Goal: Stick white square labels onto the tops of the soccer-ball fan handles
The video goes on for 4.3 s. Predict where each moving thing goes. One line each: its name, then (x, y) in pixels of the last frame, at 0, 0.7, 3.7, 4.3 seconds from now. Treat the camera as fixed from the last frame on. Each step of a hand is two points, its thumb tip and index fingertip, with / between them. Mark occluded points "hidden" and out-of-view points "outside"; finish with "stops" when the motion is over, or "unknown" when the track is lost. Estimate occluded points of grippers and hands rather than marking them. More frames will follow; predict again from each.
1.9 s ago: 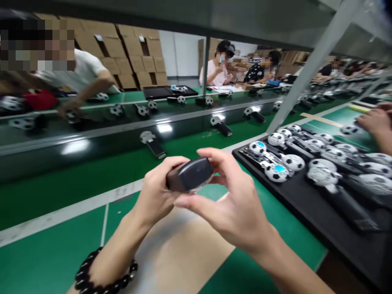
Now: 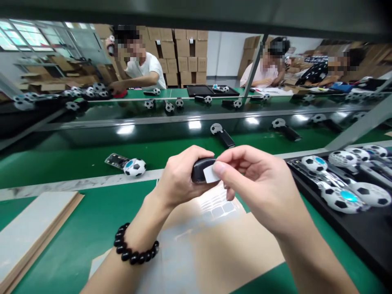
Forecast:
soccer-ball fan with black handle: (204, 171) (204, 171) (250, 136) (250, 136)
soccer-ball fan with black handle: (127, 165) (127, 165) (195, 156) (205, 169)
white square label: hidden hidden (200, 260) (214, 172)
left hand: (221, 174)/(212, 162) (221, 170)/(215, 160) (209, 163)/(205, 149) (211, 176)/(215, 164)
right hand: (212, 167)/(215, 171) (211, 164)/(215, 169) (199, 261)/(206, 261) (215, 165)/(223, 170)

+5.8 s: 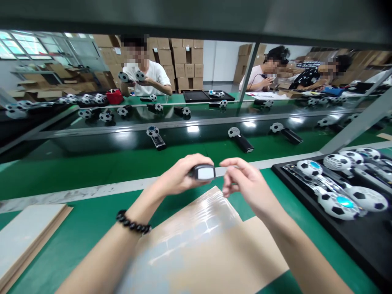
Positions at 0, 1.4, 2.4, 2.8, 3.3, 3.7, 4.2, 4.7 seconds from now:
soccer-ball fan with black handle: (203, 172) (259, 145) stops
soccer-ball fan with black handle: (156, 137) (154, 167) (180, 196) (183, 197) (184, 197) (184, 196) (186, 195) (188, 188)
white square label: hidden hidden (190, 196) (192, 197) (193, 197) (192, 197) (196, 192) (190, 187)
left hand: (209, 179)/(212, 168) (132, 135)/(144, 146) (203, 200)/(204, 185) (204, 201)/(208, 186) (205, 200)/(207, 186) (206, 201)/(207, 186) (207, 198)/(208, 185) (206, 201)/(205, 181)
right hand: (221, 167)/(219, 168) (187, 267)/(183, 261) (189, 195)/(202, 195) (193, 196)/(203, 196) (195, 198)/(203, 196) (193, 195)/(202, 196) (204, 173)/(205, 191) (195, 180)/(195, 174)

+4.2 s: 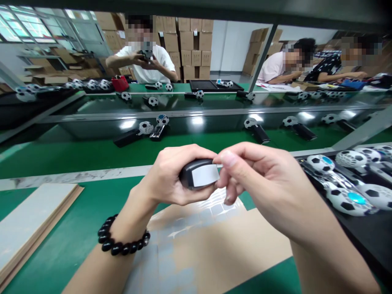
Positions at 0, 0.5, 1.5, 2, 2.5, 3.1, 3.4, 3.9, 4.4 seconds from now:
soccer-ball fan with black handle: (197, 175) (197, 169) (221, 130) stops
soccer-ball fan with black handle: (159, 127) (159, 127) (162, 155) (163, 161) (173, 164) (192, 187) (193, 187) (194, 186) (198, 184)
white square label: (205, 175) (199, 169) hidden hidden hidden hidden hidden hidden hidden
white square label: hidden hidden hidden hidden (200, 267) (198, 188) (199, 189) (198, 188) (204, 186)
right hand: (217, 154)/(216, 172) (205, 162)/(204, 158) (193, 277)/(191, 275) (198, 267)/(190, 268) (203, 256)/(210, 261) (198, 179)/(210, 183) (203, 182)/(211, 183) (200, 181)/(210, 184) (213, 162)/(217, 175)

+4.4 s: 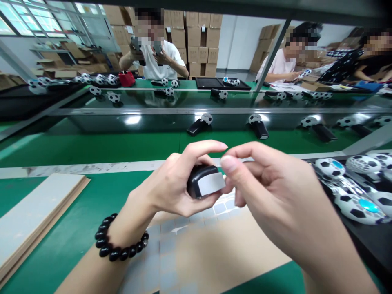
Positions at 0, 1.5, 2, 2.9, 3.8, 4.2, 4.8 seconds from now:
soccer-ball fan with black handle: (205, 181) hidden (208, 132) stops
soccer-ball fan with black handle: (200, 124) (190, 125) (169, 130) (192, 146) (199, 155) stops
white square label: hidden hidden hidden (234, 220) (213, 157) stops
left hand: (216, 192)/(235, 150) (200, 141)/(188, 124) (192, 129)/(175, 116) (208, 156)/(198, 140) (200, 156)/(206, 146) unknown
right hand: (221, 160)/(225, 173) (216, 194)/(212, 184) (196, 293)/(193, 289) (222, 213)/(227, 228) (210, 156)/(226, 159) (212, 152)/(226, 158) (211, 151)/(220, 160)

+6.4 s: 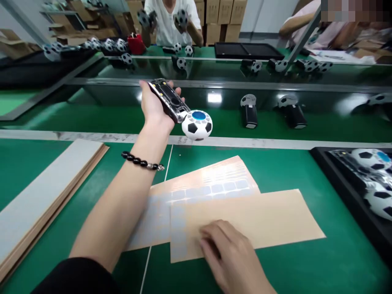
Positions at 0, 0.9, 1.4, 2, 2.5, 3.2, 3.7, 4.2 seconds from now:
soccer-ball fan with black handle: (181, 110) (207, 134) (213, 139) (217, 132) (219, 132) (216, 130) (212, 119) (196, 98)
soccer-ball fan with black handle: (48, 70) (48, 70) (48, 70) (48, 70) (48, 70) (48, 70) (225, 102) (221, 106)
white square label: hidden hidden hidden (226, 136) (226, 136) (216, 136) (211, 121) hidden
left hand: (144, 71)/(174, 78) (229, 134)/(218, 116) (235, 146)/(225, 127) (242, 152)/(239, 128) (241, 150)/(238, 128) (239, 152)/(232, 124) (223, 134)/(222, 113) (213, 123)/(220, 97)

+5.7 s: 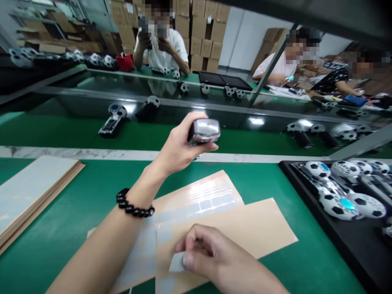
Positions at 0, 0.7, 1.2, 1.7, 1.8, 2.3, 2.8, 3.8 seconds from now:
soccer-ball fan with black handle: (204, 131) (212, 141) (213, 141) (213, 140) (214, 140) (214, 138) (227, 122) (231, 138)
soccer-ball fan with black handle: (148, 107) (148, 107) (148, 107) (148, 107) (148, 107) (148, 107) (148, 107) (167, 123)
white square label: (178, 262) (220, 142) (219, 143) (218, 143) (218, 142) (208, 143) (227, 128) hidden
left hand: (221, 147)/(210, 123) (213, 150)/(217, 139) (213, 150)/(217, 138) (215, 149)/(217, 138) (215, 149)/(217, 138) (216, 155)/(218, 134) (207, 128)/(207, 115) (168, 91)/(159, 91)
right hand: (179, 255)/(190, 255) (218, 142)/(230, 145) (219, 140)/(229, 144) (220, 141)/(228, 145) (223, 138)/(228, 147) (211, 132)/(208, 141) (220, 134)/(222, 125) (176, 280)/(172, 288)

